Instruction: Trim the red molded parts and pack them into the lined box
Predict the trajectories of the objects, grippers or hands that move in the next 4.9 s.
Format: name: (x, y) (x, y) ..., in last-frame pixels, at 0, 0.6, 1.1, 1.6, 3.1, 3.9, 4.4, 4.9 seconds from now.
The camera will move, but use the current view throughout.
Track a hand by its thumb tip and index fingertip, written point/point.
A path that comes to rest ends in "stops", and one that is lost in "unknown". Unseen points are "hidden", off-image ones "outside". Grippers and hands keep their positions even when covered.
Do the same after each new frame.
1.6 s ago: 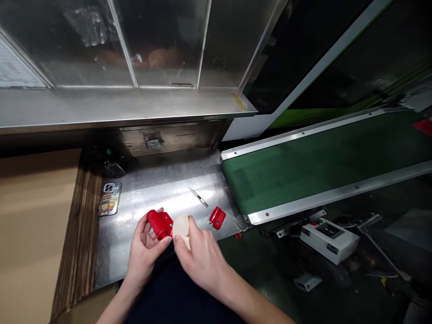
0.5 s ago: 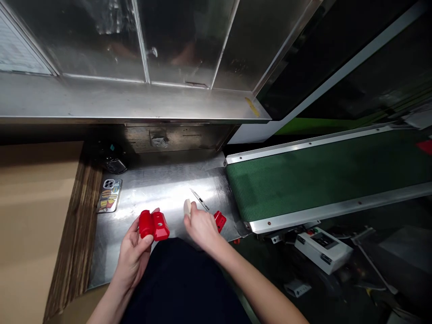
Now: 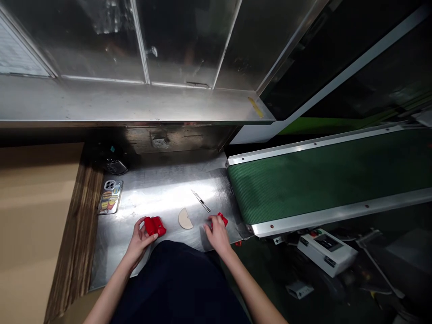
red molded plastic part: (222, 219) (219, 223) (186, 234) (174, 230) (195, 296) (194, 301) (192, 307) (193, 306)
slim metal trimming knife: (201, 201) (201, 201) (201, 201) (200, 199) (214, 268) (204, 274) (204, 279) (203, 279)
left hand: (159, 231)/(148, 217) (167, 233)/(165, 221) (189, 242)/(186, 214) (175, 233)/(172, 211) outside/(198, 256) outside/(198, 262) outside/(201, 267) outside/(199, 264)
right hand: (207, 224)/(209, 217) (217, 235)/(226, 214) (182, 260)/(192, 216) (194, 209)/(195, 204) (217, 273)/(223, 293) (207, 281)/(211, 297) (208, 287)/(214, 301) (208, 284)/(218, 303)

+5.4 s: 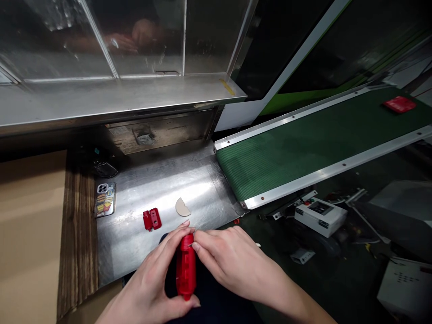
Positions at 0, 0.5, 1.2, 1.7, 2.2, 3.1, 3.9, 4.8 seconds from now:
red molded plastic part: (186, 266) (185, 267) (186, 265) (186, 264) (188, 269) (187, 267) (167, 244) (155, 219)
slim metal trimming knife: (193, 245) (196, 239) (202, 230) (208, 243) (212, 238) (201, 227) (194, 192) (192, 197)
left hand: (188, 292)/(186, 231) (188, 293)/(185, 231) (188, 292)/(187, 231) (190, 286)/(188, 229) (191, 292)/(190, 237) (191, 289)/(187, 233) (165, 259)/(162, 220) (160, 227)/(146, 209)
right hand: (197, 244)/(205, 255) (196, 246)/(200, 252) (193, 240)/(203, 248) (194, 247)/(187, 249) (204, 239)/(207, 247) (206, 225)/(199, 231) (190, 202)/(192, 197) (182, 206)/(183, 204)

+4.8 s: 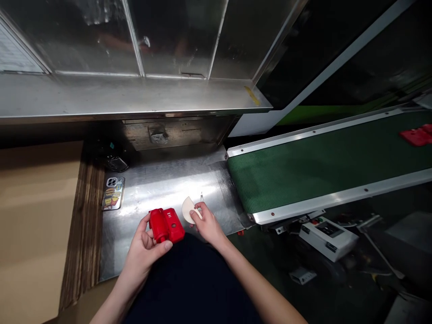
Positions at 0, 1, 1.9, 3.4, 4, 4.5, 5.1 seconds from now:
red molded plastic part: (166, 226) (158, 223) (158, 221) (163, 221) (166, 217) (168, 218) (169, 222)
beige half-round pad: (190, 211) (180, 230) (181, 228) (186, 223) (187, 221) (194, 214) (196, 215)
left hand: (173, 236)/(157, 213) (175, 234)/(147, 210) (177, 231)/(146, 208) (179, 232)/(151, 208) (184, 227)/(156, 206) (179, 227)/(156, 205) (169, 229)/(162, 206)
right hand: (191, 212)/(192, 210) (181, 240)/(185, 238) (181, 240)/(185, 238) (186, 234)/(190, 232) (187, 232)/(190, 230) (195, 223)/(196, 222) (194, 223)/(194, 223)

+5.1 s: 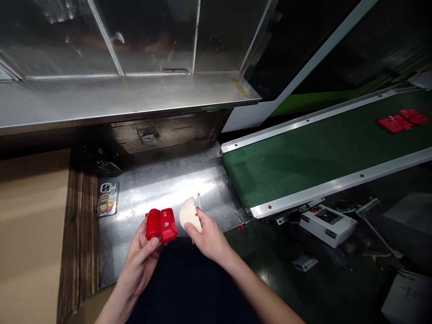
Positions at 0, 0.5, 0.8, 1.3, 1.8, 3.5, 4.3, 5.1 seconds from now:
red molded plastic part: (161, 225) (171, 235) (169, 231) (179, 235) (164, 240) (218, 323) (167, 306) outside
orange-handled screwdriver: (240, 227) (240, 227) (240, 227) (240, 227) (240, 227) hidden outside outside
left hand: (160, 233)/(154, 210) (179, 248)/(163, 216) (177, 246)/(165, 216) (180, 249)/(175, 219) (157, 235)/(166, 225) outside/(216, 305) (163, 304)/(167, 297) outside
right hand: (187, 224)/(189, 224) (181, 216)/(182, 220) (181, 223)/(183, 228) (178, 225)/(177, 228) (212, 239)/(214, 243) unknown

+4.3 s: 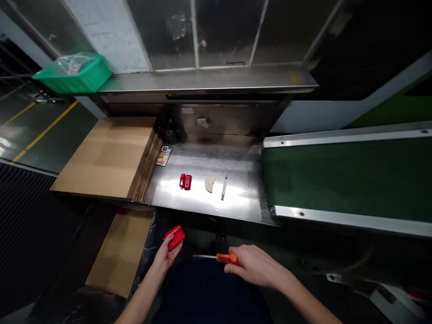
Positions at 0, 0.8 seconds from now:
red molded plastic part: (174, 238) (139, 244)
orange-handled screwdriver: (219, 257) (144, 218)
left hand: (172, 233)/(176, 234) (137, 251)/(138, 242)
right hand: (224, 265)/(235, 266) (149, 225)/(159, 219)

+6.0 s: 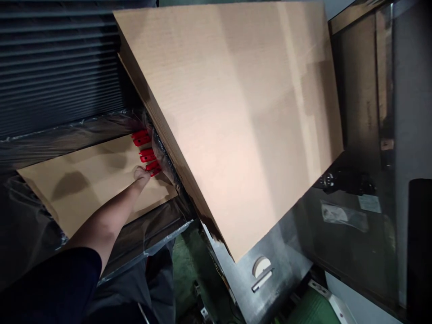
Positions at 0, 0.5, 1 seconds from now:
red molded plastic part: (153, 167) (149, 159) (150, 162)
left hand: (150, 166)/(146, 167) (148, 160)/(144, 158) (146, 181)/(143, 179)

